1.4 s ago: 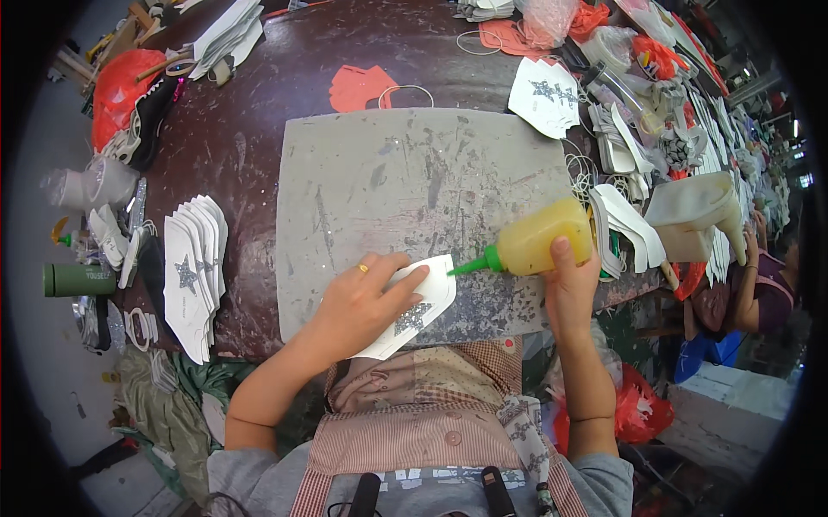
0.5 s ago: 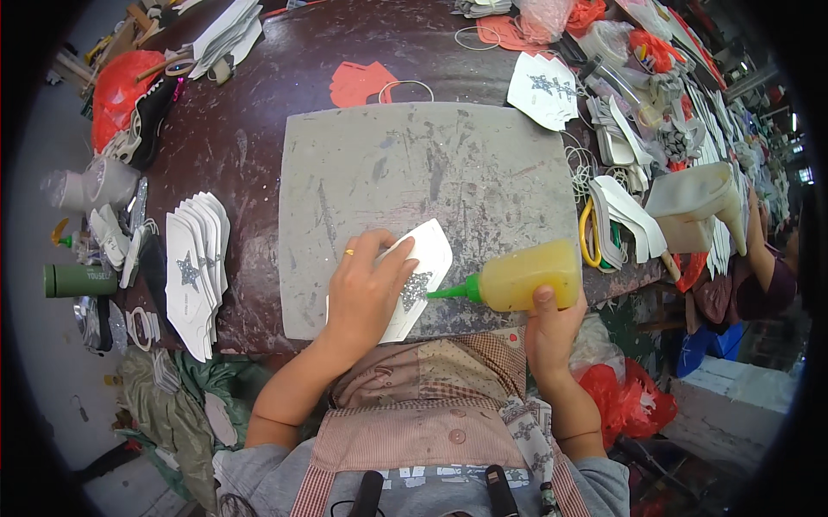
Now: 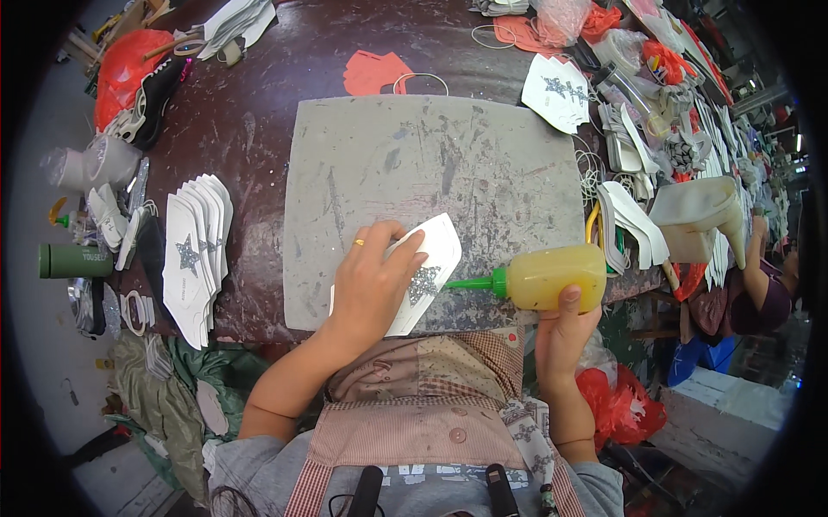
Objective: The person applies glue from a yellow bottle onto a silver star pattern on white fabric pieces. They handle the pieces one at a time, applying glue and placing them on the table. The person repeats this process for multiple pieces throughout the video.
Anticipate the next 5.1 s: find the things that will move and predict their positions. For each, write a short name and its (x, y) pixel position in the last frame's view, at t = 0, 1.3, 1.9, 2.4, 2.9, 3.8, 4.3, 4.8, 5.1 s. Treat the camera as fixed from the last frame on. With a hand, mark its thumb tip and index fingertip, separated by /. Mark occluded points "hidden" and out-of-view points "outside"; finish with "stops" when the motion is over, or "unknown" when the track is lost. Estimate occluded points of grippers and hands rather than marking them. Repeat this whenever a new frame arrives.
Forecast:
yellow glue bottle with green nozzle: (552, 279) (543, 197) (601, 251) (601, 254) (604, 247) (606, 242) (542, 207) (535, 227) (538, 249)
white fabric piece with silver star: (418, 279) (417, 281) (449, 222) (531, 95) (547, 94) stops
white fabric piece with silver star: (185, 268) (185, 268) (185, 268) (185, 268) (185, 268) (203, 267) (396, 296) stops
left hand: (419, 259)/(419, 236) (417, 262)/(418, 236) (444, 207)/(462, 140) (517, 81)/(497, 49) (219, 157)/(200, 134) (199, 269)/(172, 246) (406, 288)/(420, 260) stops
right hand: (573, 287)/(564, 264) (567, 195)/(560, 183) (630, 262)/(610, 233) (627, 271)/(610, 238) (627, 262)/(609, 233) (630, 252)/(615, 225) (566, 202)/(556, 191) (554, 219)/(546, 212) (554, 253)/(549, 237)

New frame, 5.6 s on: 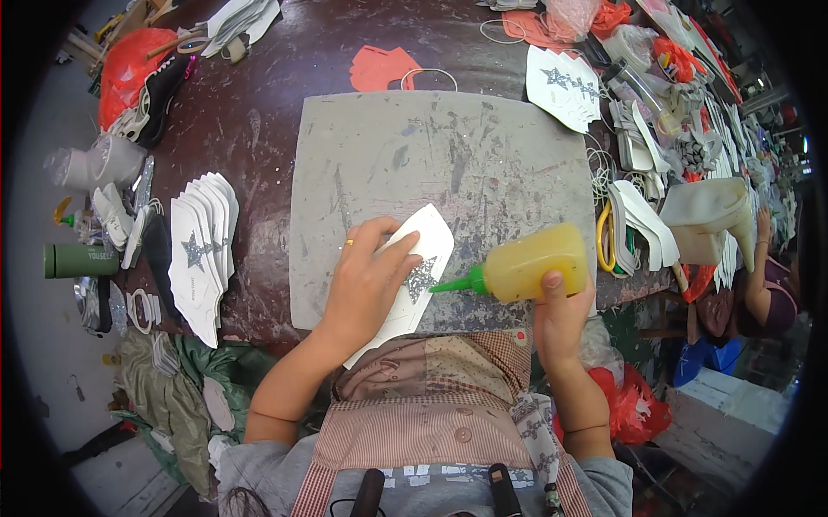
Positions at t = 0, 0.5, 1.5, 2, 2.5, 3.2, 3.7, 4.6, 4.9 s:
yellow glue bottle with green nozzle: (532, 265) (553, 261) (535, 290) (609, 247) (618, 246) (614, 242) (553, 220) (563, 243) (550, 267)
white fabric piece with silver star: (411, 282) (410, 282) (407, 282) (530, 90) (548, 90) stops
white fabric piece with silver star: (192, 264) (192, 264) (192, 264) (192, 264) (192, 264) (256, 268) (411, 304) (425, 283) (426, 283)
right hand: (555, 270)/(551, 245) (575, 270)/(566, 246) (553, 305)/(564, 266) (638, 265)/(620, 233) (641, 264)/(622, 231) (637, 254)/(626, 226) (576, 214)/(567, 201) (586, 241)/(580, 222) (570, 268)/(571, 249)

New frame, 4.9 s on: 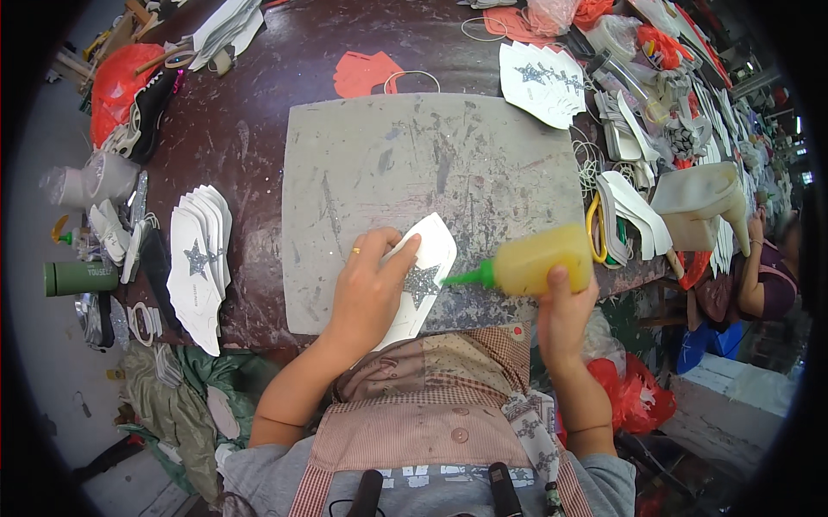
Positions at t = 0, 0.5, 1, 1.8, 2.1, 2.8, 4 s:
yellow glue bottle with green nozzle: (540, 261) (536, 269) (535, 280) (511, 313) (581, 238) (555, 246) (590, 248)
white fabric piece with silver star: (415, 283) (414, 283) (415, 282) (414, 282) (400, 297) (401, 294) (509, 82)
left hand: (402, 267)/(416, 238) (403, 265)/(416, 238) (406, 264)/(417, 238) (407, 264)/(418, 238) (398, 281)/(416, 258) (397, 280)/(422, 263) (479, 63)/(434, 28)
right hand: (559, 262)/(561, 242) (558, 276)/(554, 251) (558, 287)/(551, 260) (531, 324)/(541, 283) (606, 243)/(593, 217) (586, 238)/(568, 214) (622, 263)/(596, 228)

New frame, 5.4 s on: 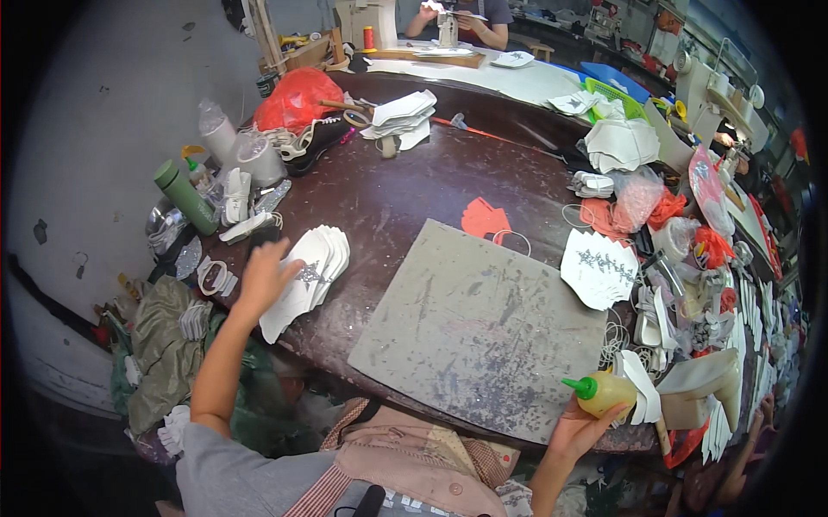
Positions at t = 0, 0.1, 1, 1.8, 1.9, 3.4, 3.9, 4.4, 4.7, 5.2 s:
yellow glue bottle with green nozzle: (605, 393) (604, 390) (583, 368) (559, 368) (560, 366) (547, 391) (528, 411) (597, 403) stops
white fabric piece with silver star: (296, 280) (300, 279) (444, 371) (441, 373) (442, 372) (452, 373) (452, 374) (490, 332) (574, 266) (575, 266)
left hand: (296, 257)/(289, 239) (299, 268)/(289, 254) (446, 369)/(467, 358) (447, 372)/(469, 359) (447, 372)/(469, 359) (458, 359)/(473, 342) (458, 361)/(473, 343) (495, 309)/(505, 253) (565, 248)/(550, 208) (609, 297)/(614, 250)
right hand: (625, 407)/(618, 381) (622, 404)/(616, 380) (604, 368)/(600, 356) (576, 360)/(575, 358) (575, 361)/(575, 359) (556, 397)/(560, 388) (532, 419)/(549, 401) (614, 419)/(613, 395) stops

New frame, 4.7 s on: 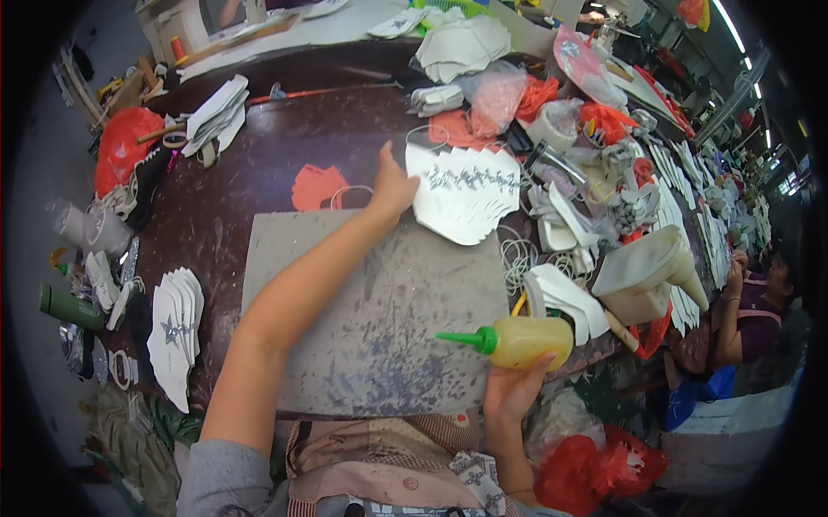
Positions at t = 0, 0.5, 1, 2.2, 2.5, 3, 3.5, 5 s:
yellow glue bottle with green nozzle: (528, 343) (529, 339) (536, 322) (476, 323) (454, 318) (455, 351) (465, 357) (462, 378)
white fabric piece with silver star: (168, 344) (168, 344) (168, 344) (328, 390) (331, 391) (330, 390) (339, 372) (326, 376)
left hand: (420, 180)/(388, 144) (421, 267)/(441, 174) (162, 502)/(212, 419) (335, 384)/(350, 360) (335, 385)/(350, 366) (334, 382)/(350, 364) (334, 360)/(335, 339) (320, 362)/(313, 307)
right hand: (553, 358)/(542, 324) (555, 351)/(537, 321) (563, 335)/(547, 310) (499, 319)/(495, 301) (468, 313)/(469, 300) (465, 353)/(471, 334) (482, 364)/(484, 340) (472, 390)/(486, 354)

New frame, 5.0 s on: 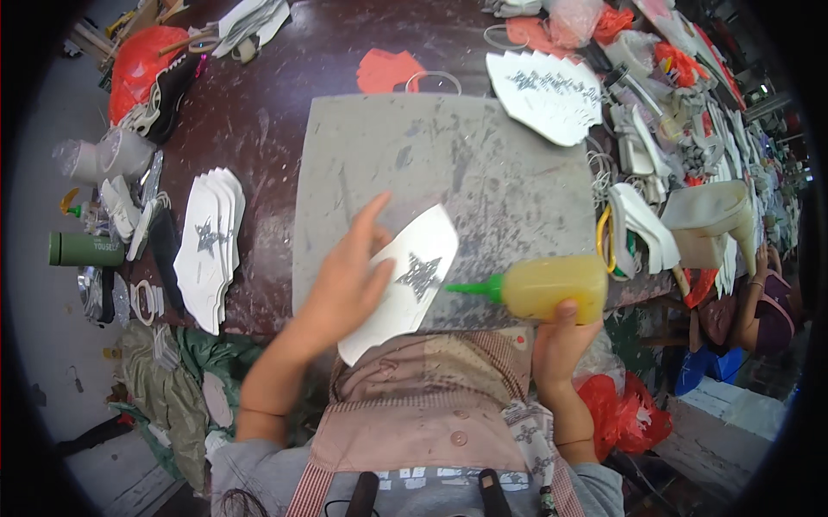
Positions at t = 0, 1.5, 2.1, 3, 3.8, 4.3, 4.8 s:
yellow glue bottle with green nozzle: (550, 290) (602, 247) (595, 248) (559, 212) (540, 274) (542, 246) (540, 256)
white fabric piece with silver star: (406, 282) (512, 94) stops
white fabric piece with silver star: (201, 252) (208, 243) (205, 239) (407, 287) (406, 289) (413, 279) (411, 279)
left hand: (392, 266)/(390, 199) (205, 227)/(190, 224) (201, 230)/(186, 226) (408, 282)/(432, 262) (408, 276)/(428, 253) (409, 262)/(416, 235) (410, 261)/(415, 235)
right hand: (568, 304)/(571, 266) (626, 260)/(609, 229) (624, 261)/(606, 228) (583, 206)/(570, 198) (566, 275)/(564, 250) (560, 249)/(559, 229) (564, 258)/(558, 237)

